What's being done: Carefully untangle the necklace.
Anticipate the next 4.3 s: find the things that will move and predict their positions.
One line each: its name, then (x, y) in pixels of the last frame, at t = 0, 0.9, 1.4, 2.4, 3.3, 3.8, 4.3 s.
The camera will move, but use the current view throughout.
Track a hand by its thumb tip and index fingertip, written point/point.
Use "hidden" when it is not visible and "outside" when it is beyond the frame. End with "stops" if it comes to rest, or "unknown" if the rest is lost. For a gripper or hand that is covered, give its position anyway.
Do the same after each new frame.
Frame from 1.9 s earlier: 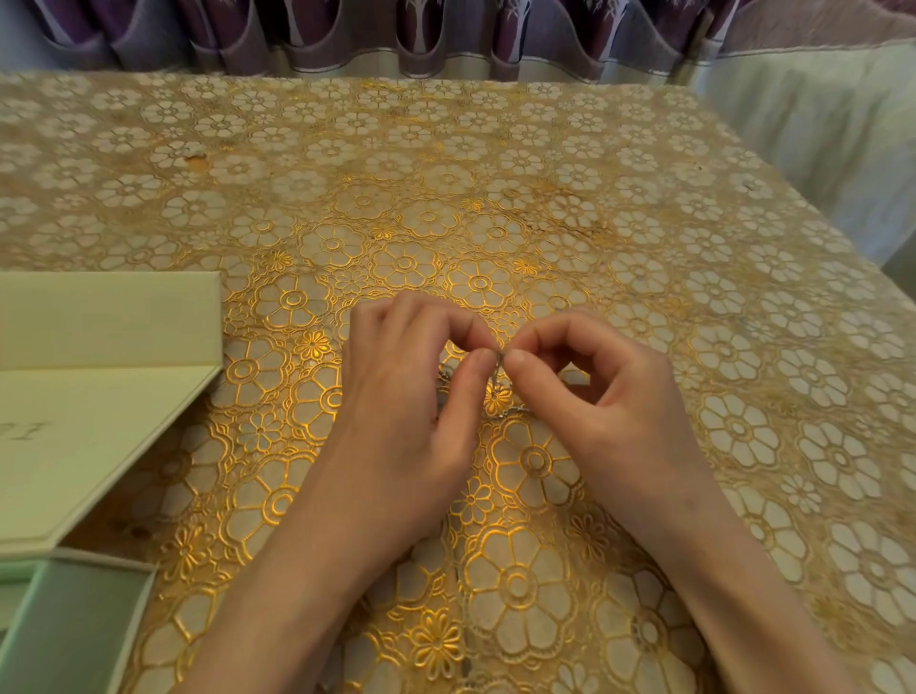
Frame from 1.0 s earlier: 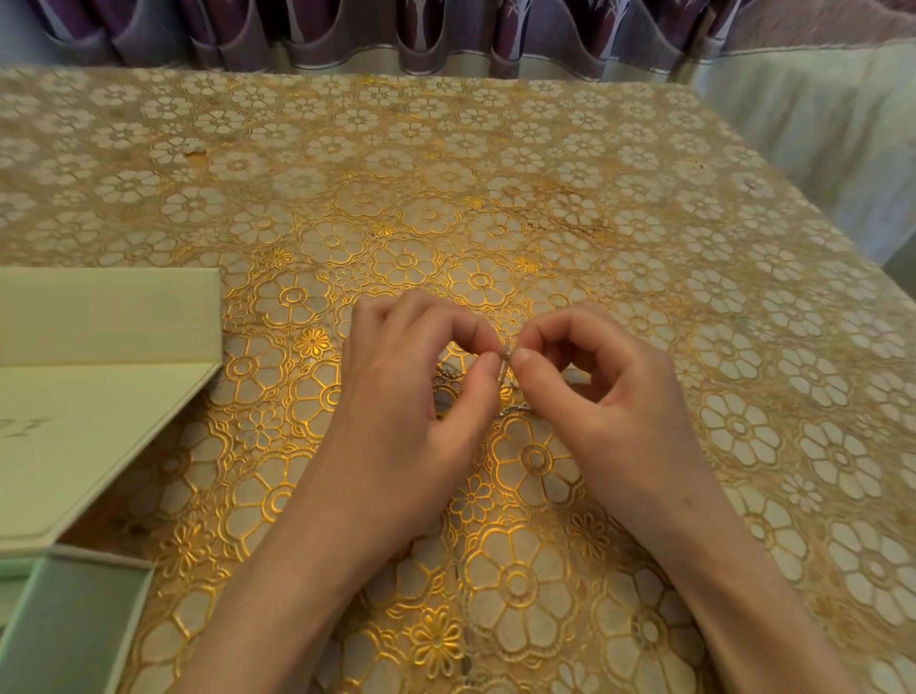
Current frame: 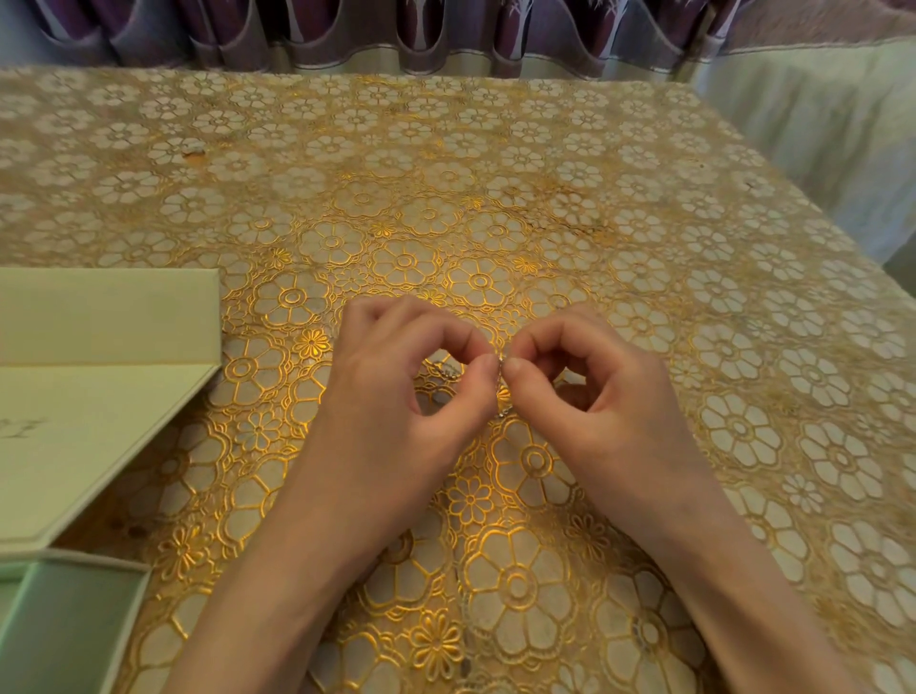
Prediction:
right hand: (492, 370)/(504, 383) (495, 368)/(506, 378) (495, 368)/(504, 382) (504, 350)/(507, 366) (492, 375)/(502, 387) (498, 366)/(503, 379) (506, 361)/(509, 378)

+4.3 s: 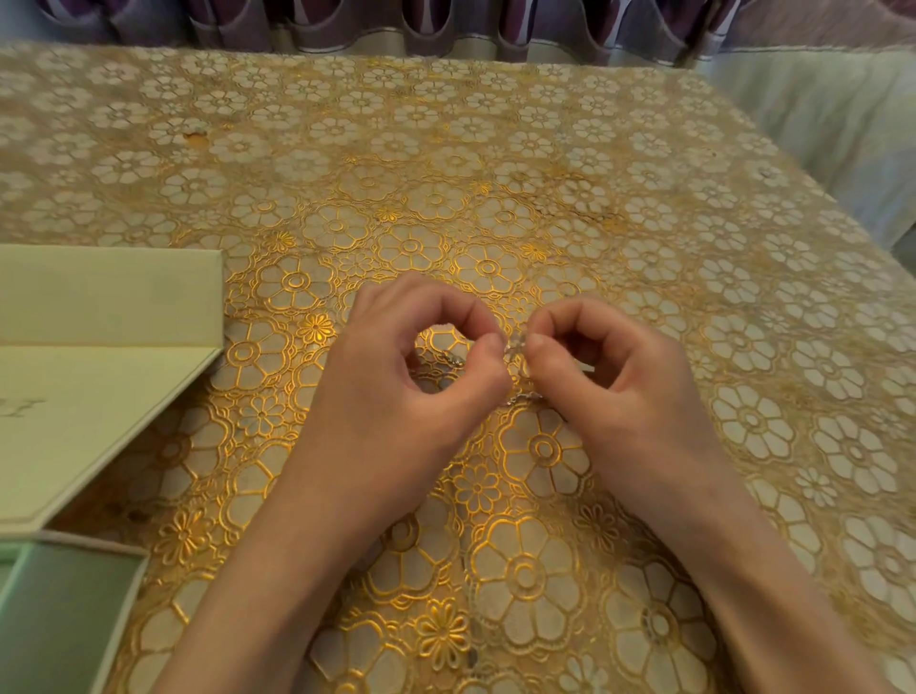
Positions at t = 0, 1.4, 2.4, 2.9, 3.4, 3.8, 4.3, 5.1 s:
left hand: (510, 338)/(507, 349) (523, 336)/(528, 336) (516, 343)/(513, 354) (519, 341)/(515, 358) (518, 339)/(516, 357) (512, 340)/(516, 354) stops

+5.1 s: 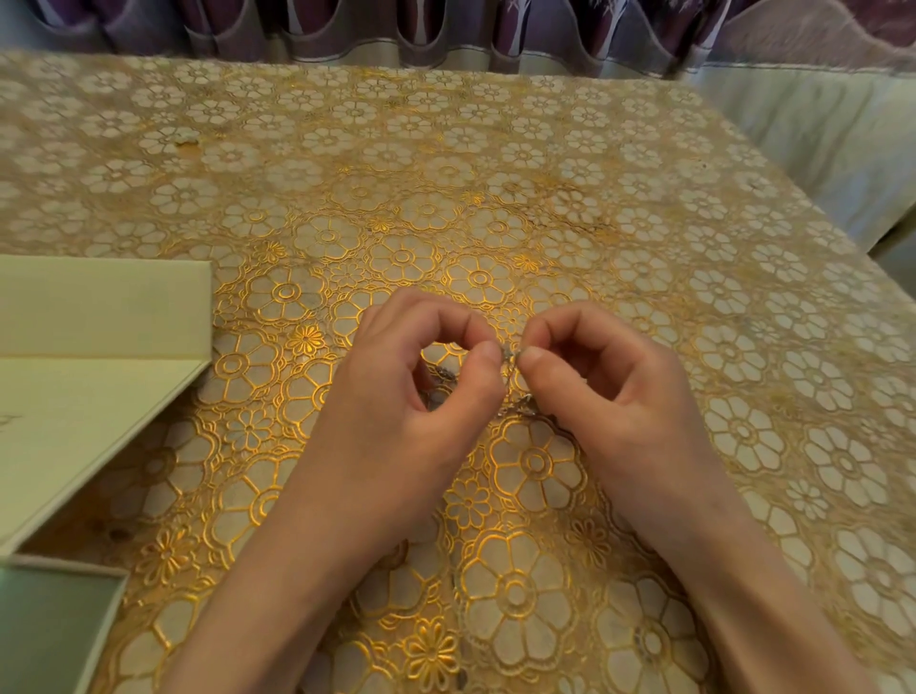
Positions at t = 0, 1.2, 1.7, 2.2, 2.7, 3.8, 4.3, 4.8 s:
left hand: (511, 348)/(508, 362) (521, 341)/(513, 357) (514, 346)/(508, 359) (520, 334)/(508, 365) (497, 330)/(502, 337) (521, 353)/(528, 370) (515, 343)/(522, 356) (510, 345)/(522, 344)
right hand: (511, 356)/(522, 372) (519, 358)/(506, 358) (511, 360)/(500, 364) (517, 357)/(521, 373) (525, 350)/(532, 363) (526, 352)/(530, 370) (518, 347)/(513, 366) (527, 343)/(508, 367)

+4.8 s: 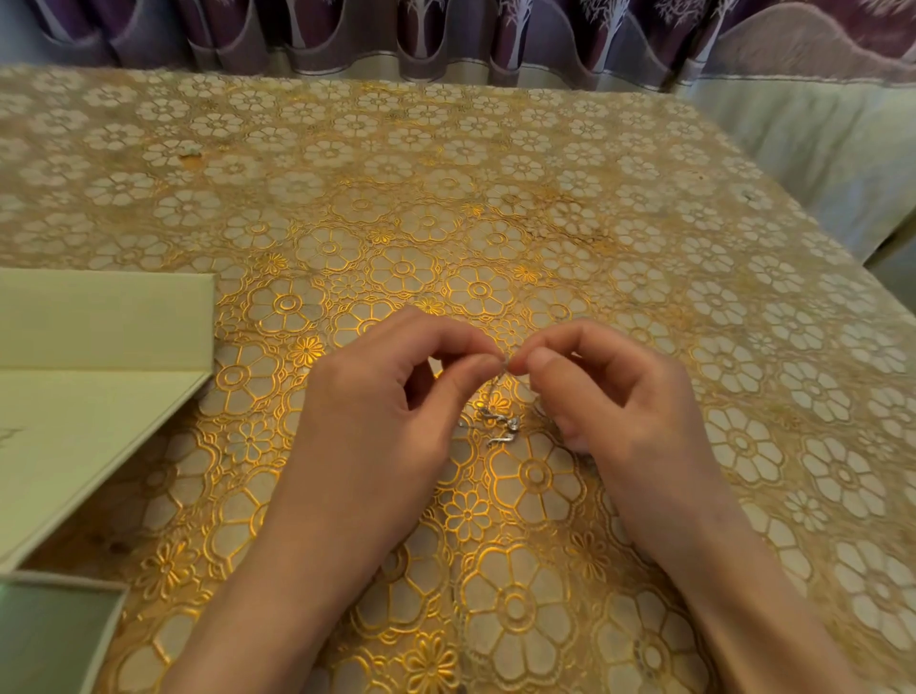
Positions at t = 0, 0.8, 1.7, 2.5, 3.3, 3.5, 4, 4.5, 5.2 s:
left hand: (509, 358)/(521, 358) (514, 361)/(517, 365) (506, 373)/(514, 383) (494, 379)/(495, 391) (485, 372)/(496, 379) (488, 367)/(493, 380) (488, 369)/(497, 385) (494, 377)/(493, 387) (486, 370)/(493, 382)
right hand: (526, 357)/(507, 380) (501, 382)/(507, 396) (493, 370)/(495, 374) (491, 373)/(493, 378) (503, 366)/(502, 374) (501, 365)/(501, 373) (495, 374)/(496, 381) (491, 382)/(496, 381) (494, 375)/(500, 379)

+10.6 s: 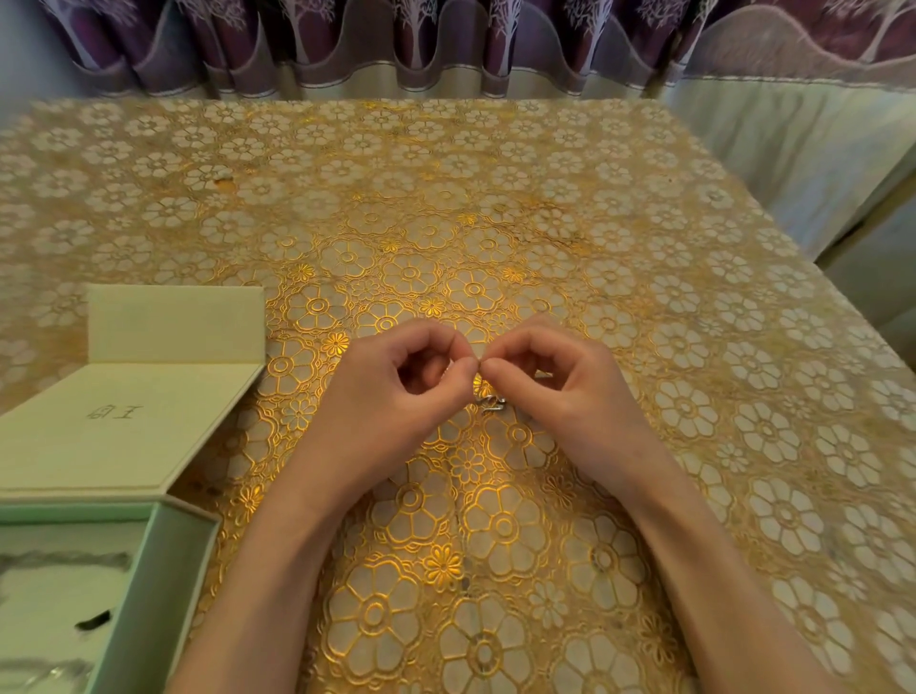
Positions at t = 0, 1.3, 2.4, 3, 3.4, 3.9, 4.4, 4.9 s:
thin silver pendant necklace: (487, 393) (495, 390) (558, 387) (560, 427) hidden hidden hidden hidden
left hand: (481, 364)/(479, 374) (472, 365)/(470, 366) (452, 312)/(444, 322) (460, 267)/(460, 279) unknown
right hand: (476, 368)/(479, 370) (498, 359)/(506, 391) (537, 326)/(539, 355) (518, 358)/(532, 396) unknown

